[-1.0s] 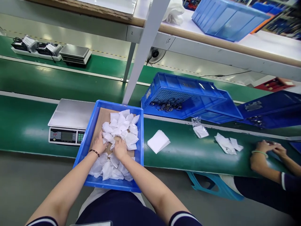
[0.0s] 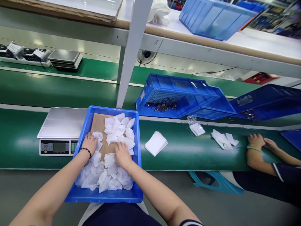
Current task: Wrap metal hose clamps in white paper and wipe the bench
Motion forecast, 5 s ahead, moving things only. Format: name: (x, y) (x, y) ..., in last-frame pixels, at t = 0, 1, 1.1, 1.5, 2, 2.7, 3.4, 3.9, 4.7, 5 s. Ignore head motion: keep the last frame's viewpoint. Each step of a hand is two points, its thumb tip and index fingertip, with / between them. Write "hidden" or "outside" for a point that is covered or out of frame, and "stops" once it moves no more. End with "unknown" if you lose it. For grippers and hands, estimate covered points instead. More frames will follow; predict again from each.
left hand: (94, 141)/(96, 139) (110, 144)/(112, 138) (113, 144)/(115, 137) (113, 153)/(113, 148) (117, 139)/(114, 132) (109, 142)/(110, 141) (107, 146)/(108, 145) (104, 151)/(106, 145) (91, 173)/(94, 163) (78, 171)/(77, 159)
right hand: (116, 154)/(116, 147) (118, 153)/(120, 148) (119, 147)/(120, 144) (120, 148)/(120, 144) unknown

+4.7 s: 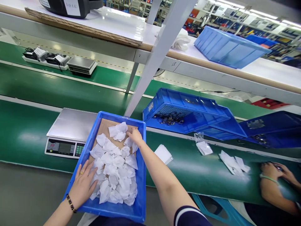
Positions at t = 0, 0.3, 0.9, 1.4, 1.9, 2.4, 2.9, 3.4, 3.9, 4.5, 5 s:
white paper-wrapped clamp: (102, 139) (102, 139) (102, 139) (102, 139) (102, 139) (102, 139) (102, 139) (102, 139) (102, 142) (112, 137) (112, 138)
white paper-wrapped clamp: (114, 131) (114, 131) (103, 130) stops
white paper-wrapped clamp: (122, 127) (120, 127) (108, 124) stops
white paper-wrapped clamp: (120, 136) (120, 136) (117, 138) (126, 129) (123, 133) (123, 133) (123, 133) (123, 133) hidden hidden hidden
white paper-wrapped clamp: hidden hidden (112, 149) (112, 149) (112, 149) (110, 149) (114, 146) (121, 139) (122, 138) hidden hidden
left hand: (94, 179)/(98, 169) (82, 175)/(82, 162) (85, 176)/(84, 164) (83, 177)/(84, 165) (82, 178)/(84, 165) (82, 180)/(84, 167) (80, 180)/(83, 166) (80, 179)/(84, 165) (81, 180)/(84, 166) stops
right hand: (128, 133)/(131, 129) (117, 134)/(124, 128) (122, 142)/(115, 139) (130, 131)/(124, 128) (126, 153)/(124, 151) (116, 158)/(108, 153) (123, 153)/(114, 151) (125, 143)/(120, 141) (111, 149)/(104, 142) (113, 137)/(110, 134) (121, 167)/(111, 160)

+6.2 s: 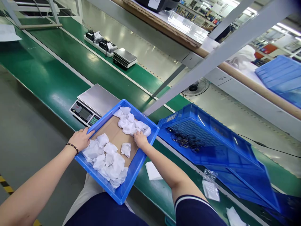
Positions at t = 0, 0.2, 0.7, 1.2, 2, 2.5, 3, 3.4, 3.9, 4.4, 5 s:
white paper-wrapped clamp: (111, 148) (111, 148) (121, 141) (124, 138) hidden hidden hidden hidden hidden hidden hidden
white paper-wrapped clamp: (103, 139) (103, 139) (103, 139) (103, 139) (103, 139) (106, 143) (106, 139) (115, 126) (113, 128) (113, 128) hidden
right hand: (136, 138)/(134, 136) (126, 148)/(121, 142) (126, 145)/(120, 143) (118, 166)/(108, 162) (110, 143)/(107, 133) (107, 150)/(107, 148) (108, 142)/(109, 136) (116, 126)/(116, 121) (103, 159)/(100, 150) (107, 166)/(100, 153) (110, 145)/(108, 137)

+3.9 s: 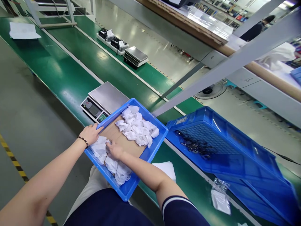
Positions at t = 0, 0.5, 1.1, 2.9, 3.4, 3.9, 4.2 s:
left hand: (98, 134)/(103, 127) (98, 134)/(103, 128) (98, 134)/(104, 128) (99, 133)/(104, 127) (97, 132)/(103, 126) (120, 131)/(124, 124) (130, 126)/(132, 117)
right hand: (110, 155)/(107, 146) (113, 162)/(107, 148) (118, 142)/(116, 133) (103, 155)/(103, 152) (94, 152)/(92, 143) (134, 135)/(139, 129) (122, 145)/(132, 133)

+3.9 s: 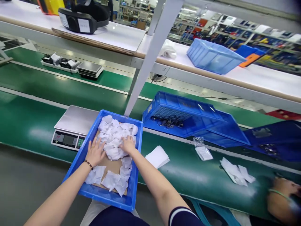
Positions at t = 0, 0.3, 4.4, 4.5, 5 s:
left hand: (104, 151)/(104, 142) (112, 140)/(110, 131) unknown
right hand: (119, 147)/(121, 138) (112, 163)/(116, 145) (206, 180)/(208, 172) (205, 180)/(207, 172) (203, 180)/(206, 172)

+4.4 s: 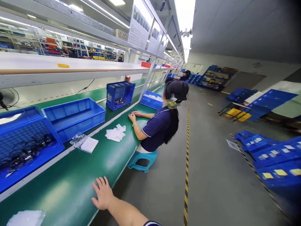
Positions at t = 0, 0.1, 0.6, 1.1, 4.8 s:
right hand: (92, 201)/(93, 183) (92, 202)/(93, 184) (92, 203)/(94, 185) (94, 206)/(95, 189) unknown

